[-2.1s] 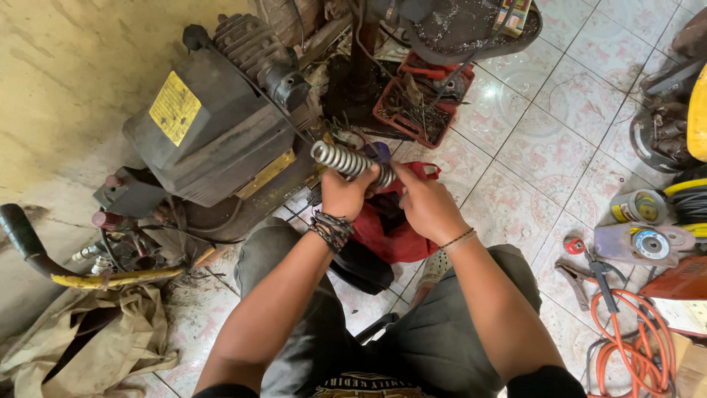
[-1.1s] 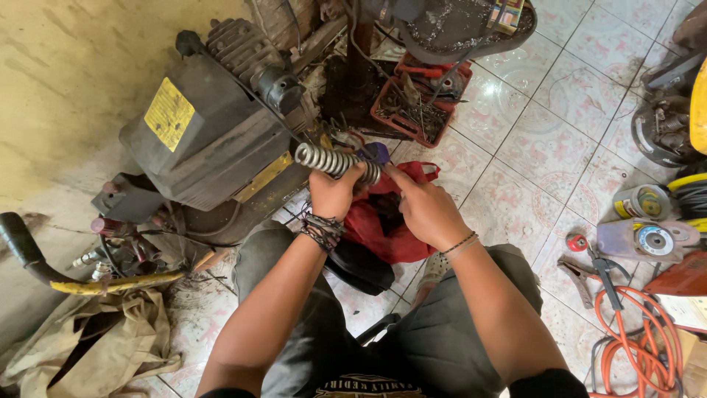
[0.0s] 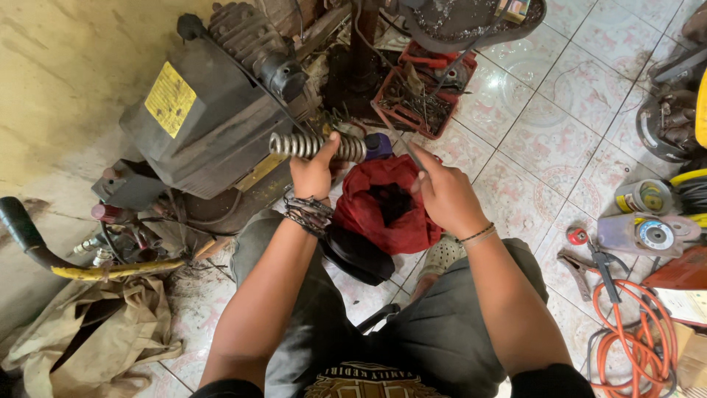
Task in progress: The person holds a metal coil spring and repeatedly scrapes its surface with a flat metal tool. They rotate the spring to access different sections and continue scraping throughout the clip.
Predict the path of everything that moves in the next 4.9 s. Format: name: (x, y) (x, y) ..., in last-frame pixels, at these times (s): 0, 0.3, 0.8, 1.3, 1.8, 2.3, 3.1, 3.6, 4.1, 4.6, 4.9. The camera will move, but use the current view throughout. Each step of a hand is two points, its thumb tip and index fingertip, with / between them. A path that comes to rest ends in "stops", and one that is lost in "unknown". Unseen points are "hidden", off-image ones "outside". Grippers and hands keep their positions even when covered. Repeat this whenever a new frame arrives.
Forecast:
silver metal coil spring: (318, 146) (317, 146) (326, 148) (333, 152) (352, 156) (364, 162) (388, 184) (387, 178) (389, 181) stops
flat metal hacksaw blade: (413, 155) (405, 155) (411, 138) (390, 149) (397, 157) (420, 136) (426, 146) (429, 153) (455, 131) (429, 154) (425, 148)
left hand: (339, 135)/(335, 147) (337, 134)/(329, 143) (349, 138)/(340, 144) (359, 144)/(348, 142) (374, 162)/(364, 139) (382, 166)/(370, 141) (398, 186)/(399, 171) (397, 179)/(399, 169) (393, 180)/(399, 174) (396, 184)/(399, 173) (397, 188)/(400, 176)
right hand: (425, 177)/(406, 146) (419, 177)/(401, 149) (423, 163)/(414, 130) (403, 172)/(390, 141) (414, 181)/(395, 153) (432, 160)/(420, 124) (428, 158)/(418, 154) (429, 156)/(427, 160) (458, 138)/(450, 143) (423, 153)/(425, 156) (425, 157)/(426, 159)

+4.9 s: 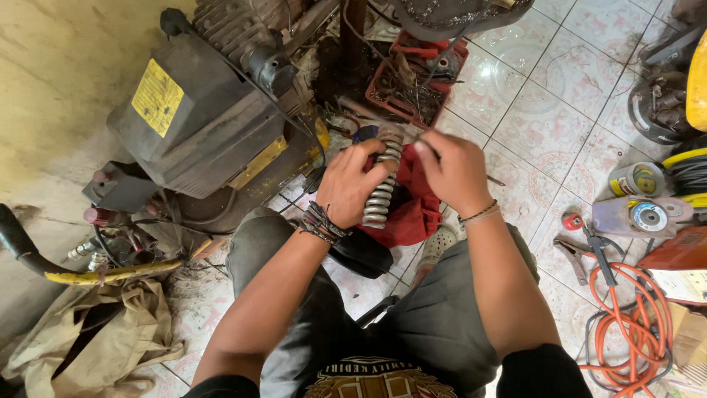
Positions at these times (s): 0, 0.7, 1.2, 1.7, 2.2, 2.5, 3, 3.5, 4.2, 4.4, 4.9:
silver metal coil spring: (382, 177) (380, 172) (389, 180) (400, 175) (378, 155) (370, 156) (370, 155) (380, 162) (380, 160) (367, 153) (373, 158)
flat metal hacksaw blade: (418, 137) (442, 118) (427, 126) (433, 120) (429, 120) (427, 139) (427, 139) (418, 142) (417, 144) (423, 139) (415, 144)
left hand: (391, 178)/(394, 166) (392, 176)/(391, 159) (396, 185)/(399, 174) (385, 164)/(385, 141) (381, 161)/(384, 159) (374, 158)/(377, 157) (374, 157)/(376, 159) (383, 164)/(383, 162) (386, 163)/(384, 161) (373, 156)/(374, 156) (379, 159)/(377, 161)
right hand: (418, 146)/(419, 148) (444, 125)/(437, 131) (425, 132)/(419, 129) (434, 120)/(411, 128) (437, 118)/(421, 136) (424, 138)/(432, 154) (421, 137)/(428, 153) (405, 139)/(421, 151) (404, 141)/(419, 151) (411, 139)/(428, 151) (407, 142)/(421, 155)

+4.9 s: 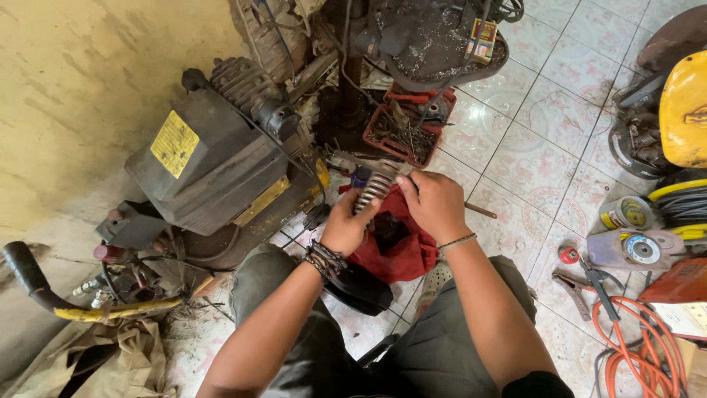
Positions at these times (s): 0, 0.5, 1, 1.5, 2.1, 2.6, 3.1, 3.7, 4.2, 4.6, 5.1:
silver metal coil spring: (370, 197) (374, 200) (364, 185) (358, 184) (369, 190) (365, 191) (361, 189) (359, 201) stops
left hand: (376, 198)/(374, 199) (385, 201)/(378, 197) (368, 190)/(360, 185) (358, 187)/(352, 179) (378, 207)/(361, 194) (369, 198)/(366, 196) (371, 197)/(357, 190) (367, 191)/(367, 196) (372, 198)/(370, 199) (369, 196)/(369, 196) (368, 194)/(367, 194)
right hand: (401, 182)/(414, 193) (398, 181)/(414, 194) (404, 178)/(417, 190) (402, 178)/(416, 193) (391, 181)/(406, 195) (399, 186)/(413, 199) (400, 185)/(414, 200) (399, 177)/(406, 196) (400, 183)/(412, 198) (411, 175)/(412, 188) (394, 187)/(402, 201)

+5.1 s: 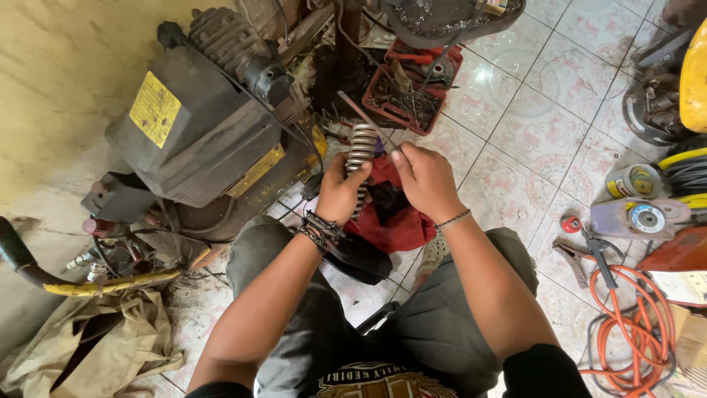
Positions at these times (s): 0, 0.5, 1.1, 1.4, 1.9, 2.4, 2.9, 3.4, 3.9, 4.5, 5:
left hand: (367, 162)/(366, 162) (365, 162)/(366, 163) (364, 163)/(366, 165) (353, 156)/(359, 159) (361, 161)/(367, 165) (359, 158)/(364, 161) (358, 158)/(362, 159) (364, 162)/(365, 161) (366, 163)/(367, 161) (359, 159)/(363, 160) (367, 162)/(366, 162)

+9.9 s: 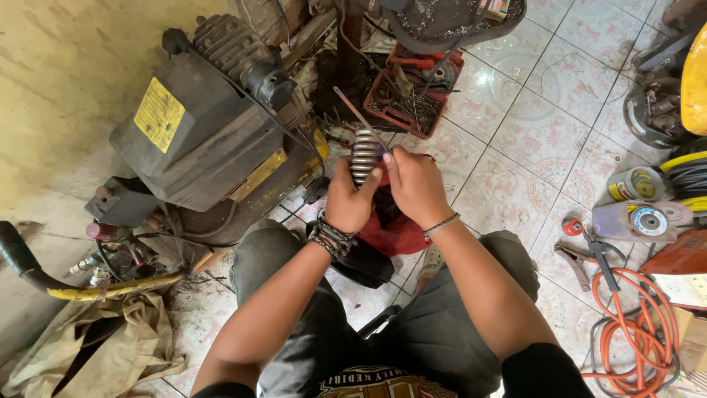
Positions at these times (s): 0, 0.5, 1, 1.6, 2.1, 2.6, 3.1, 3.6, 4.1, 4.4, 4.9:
silver metal coil spring: (365, 170) (370, 172) (361, 175) (366, 177) (367, 181) (369, 182) (363, 178) (371, 183) (365, 180) (361, 178) (372, 185)
left hand: (372, 168)/(363, 164) (379, 173)/(370, 171) (368, 162)/(367, 168) (370, 164)/(375, 169) (369, 167)/(375, 174) (370, 169)/(376, 175) (364, 166)/(371, 169) (372, 172)/(378, 176) (365, 167)/(372, 176) (361, 165)/(369, 176) (380, 173)/(380, 180)

